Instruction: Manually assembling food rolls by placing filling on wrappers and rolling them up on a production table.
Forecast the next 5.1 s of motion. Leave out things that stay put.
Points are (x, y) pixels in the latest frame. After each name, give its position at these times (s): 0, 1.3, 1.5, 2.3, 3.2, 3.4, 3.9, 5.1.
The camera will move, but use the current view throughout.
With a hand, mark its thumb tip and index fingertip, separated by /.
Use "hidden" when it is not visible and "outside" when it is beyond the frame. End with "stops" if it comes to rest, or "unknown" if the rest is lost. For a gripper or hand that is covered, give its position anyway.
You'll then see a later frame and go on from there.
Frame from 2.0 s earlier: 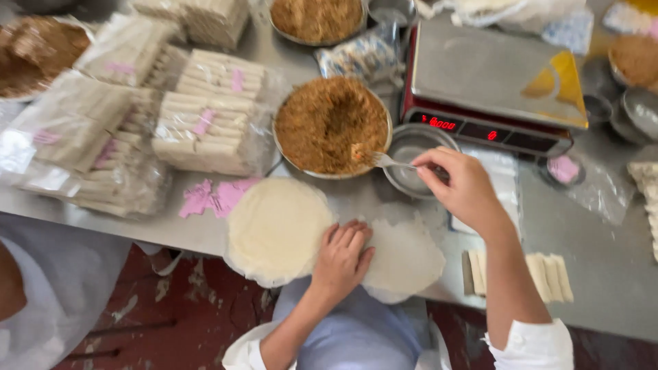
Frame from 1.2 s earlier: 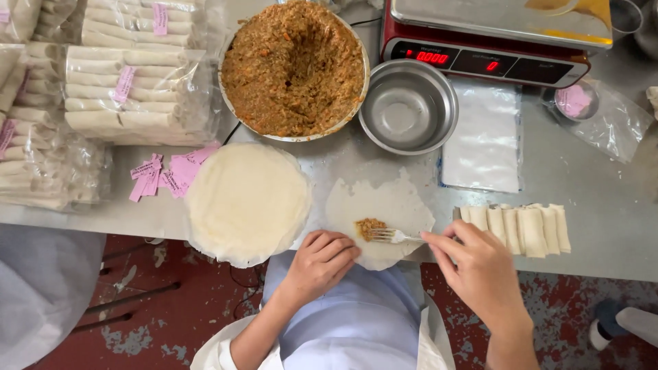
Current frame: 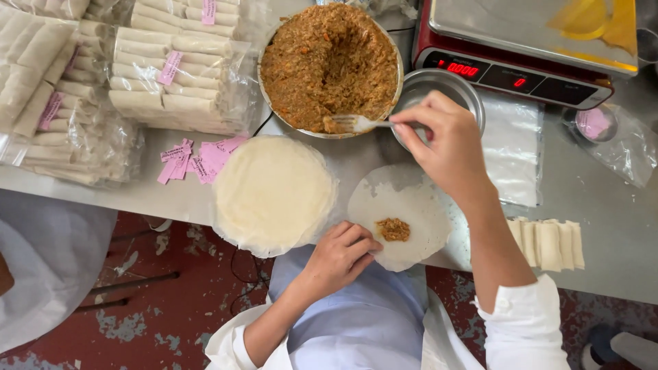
metal fork: (370, 123) (351, 119) (375, 127) stops
left hand: (373, 254)/(376, 250) (380, 245)/(377, 245) (388, 222)/(384, 220) (389, 239)/(384, 231) (362, 229)/(371, 213) (360, 223)/(357, 226) (401, 229)/(399, 229) (396, 223)/(393, 220)
right hand: (396, 125)/(394, 123) (368, 117)/(370, 131) (394, 183)/(384, 165) (400, 237)/(401, 231) (430, 239)/(430, 216) (435, 240)/(432, 231) (411, 226)/(427, 210) (407, 225)/(404, 220)

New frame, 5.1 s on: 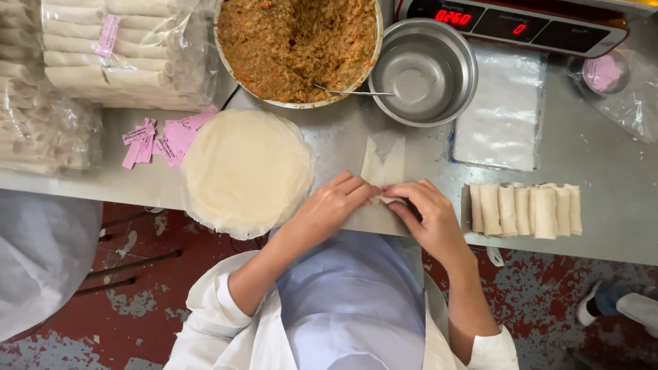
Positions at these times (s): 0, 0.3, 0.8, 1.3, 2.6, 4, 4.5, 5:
spring roll wrapper: (382, 187) (383, 183) (385, 179) (386, 167) (386, 179) hidden hidden hidden
spring roll wrapper: hidden hidden hidden hidden hidden (254, 174) (309, 212) (374, 194)
left hand: (375, 199)/(373, 195) (376, 181)/(372, 175) (372, 178)/(368, 180) (370, 169)/(369, 163) (382, 190)/(391, 147) (223, 151)/(215, 147) (272, 207)/(281, 205) (347, 190)/(346, 173)
right hand: (387, 201)/(384, 196) (389, 187)/(389, 181) (391, 185)/(392, 177) (398, 173)/(394, 163) (391, 191)/(396, 168) (368, 208)/(361, 202) (327, 215)/(327, 174) (400, 179)/(406, 160)

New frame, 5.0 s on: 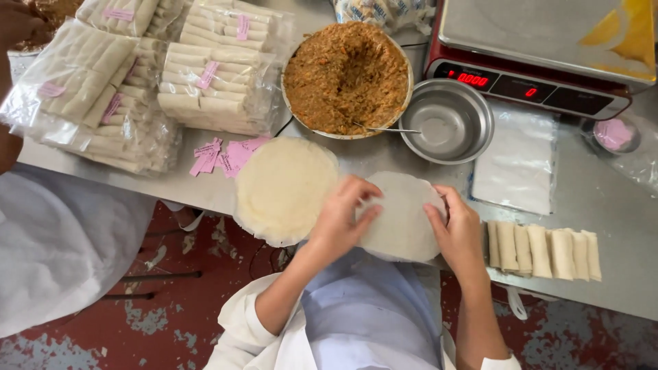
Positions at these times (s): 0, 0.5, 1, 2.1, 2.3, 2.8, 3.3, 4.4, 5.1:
metal fork: (387, 129) (387, 129) (387, 129) (387, 129) (387, 129) (387, 129) (370, 124) (384, 95) (429, 230)
spring roll wrapper: (401, 216) (411, 243) (411, 184) (402, 213) (386, 220) (398, 212) (405, 216) (405, 212) (401, 212)
left hand: (378, 209)/(379, 194) (420, 244)/(435, 222) (365, 201)/(384, 196) (371, 219)/(371, 205) (376, 205)/(377, 191) (371, 204)/(374, 191) (375, 206)/(376, 193) (375, 207)/(376, 195) (379, 249)/(379, 243)
right hand: (425, 205)/(432, 190) (430, 246)/(424, 218) (443, 218)/(440, 201) (406, 155)/(422, 136) (386, 195)/(381, 174) (421, 204)/(426, 182) (382, 129)/(387, 128) (411, 98)/(402, 95) (457, 239)/(447, 229)

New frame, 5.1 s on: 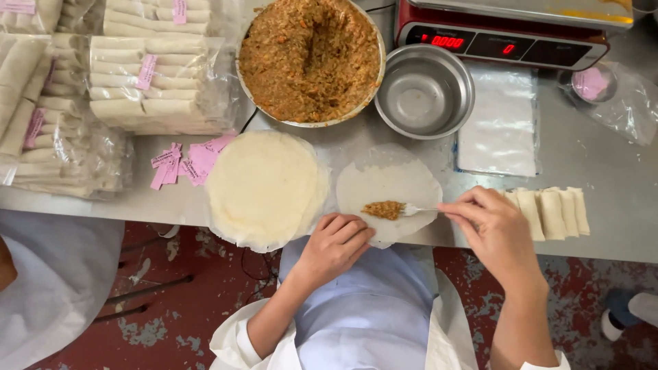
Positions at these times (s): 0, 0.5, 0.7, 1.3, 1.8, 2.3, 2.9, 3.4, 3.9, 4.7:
metal fork: (419, 210) (411, 209) (432, 211) (432, 215) (416, 217) (434, 213) (362, 111) stops
left hand: (371, 238)/(371, 232) (369, 234)/(368, 233) (368, 235)/(367, 233) (367, 234)/(367, 233) (367, 233)/(368, 233) (369, 236)/(369, 235) (378, 185)/(372, 183) (378, 214)/(374, 206) (382, 212)/(380, 200) (343, 201)/(341, 204)
right hand: (450, 216)/(439, 208) (440, 215)/(431, 207) (462, 214)/(454, 211) (470, 220)/(459, 215) (447, 225)/(437, 214) (464, 221)/(455, 209) (372, 141)/(360, 131) (386, 212)/(387, 205) (384, 214)/(388, 202) (430, 213)/(426, 202)

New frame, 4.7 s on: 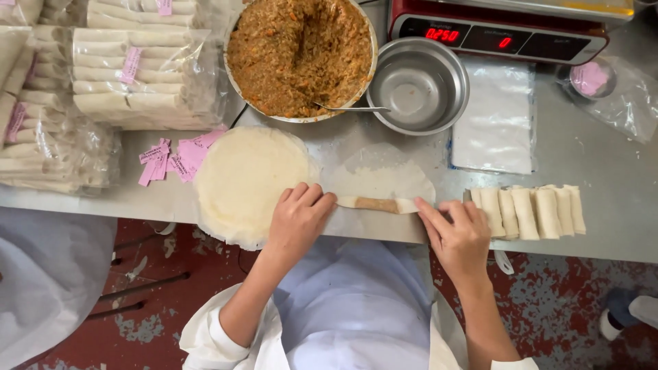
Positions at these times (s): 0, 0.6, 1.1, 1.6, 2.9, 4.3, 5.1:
spring roll wrapper: (378, 197) (381, 183) (379, 183) (379, 179) (382, 161) (577, 207) (582, 205)
left hand: (332, 201)/(330, 203) (374, 208)/(376, 205) (368, 202)/(368, 201) (373, 193)/(366, 184) (367, 170)/(367, 159) (393, 258)/(405, 249) (387, 256)/(403, 247)
right hand: (420, 213)/(416, 202) (391, 202)/(388, 195) (388, 202)/(382, 196) (385, 187)/(384, 183) (391, 165)/(392, 158) (537, 216)/(556, 209) (566, 207)/(572, 203)

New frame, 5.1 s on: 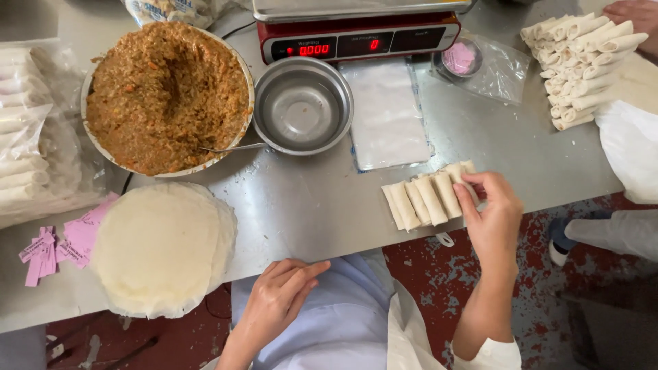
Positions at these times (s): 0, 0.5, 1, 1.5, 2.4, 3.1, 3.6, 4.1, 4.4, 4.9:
metal fork: (232, 148) (232, 148) (232, 148) (232, 148) (232, 148) (232, 148) (232, 148) (232, 148) (232, 148) (210, 126)
spring roll wrapper: (464, 184) (446, 188) (446, 188) hidden hidden hidden hidden hidden hidden hidden
spring roll wrapper: hidden hidden (153, 251) (141, 255) (279, 217) (296, 219) (282, 228) (288, 222) (292, 221) (298, 227)
left hand: (312, 279)/(325, 265) (317, 279)/(331, 269) (299, 286)/(302, 273) (198, 343)/(203, 338) (266, 260)/(277, 252) (276, 229)/(268, 216) (268, 226)/(256, 202) (269, 228)/(255, 202) stops
right hand: (459, 184)/(464, 179) (451, 181)/(439, 157) (279, 295)/(258, 294) (168, 295)/(173, 294) (334, 226)/(322, 222) (311, 186)/(303, 171) (267, 192)/(257, 168) (294, 203)/(293, 167) (306, 190)/(292, 172) (229, 115)/(235, 121)

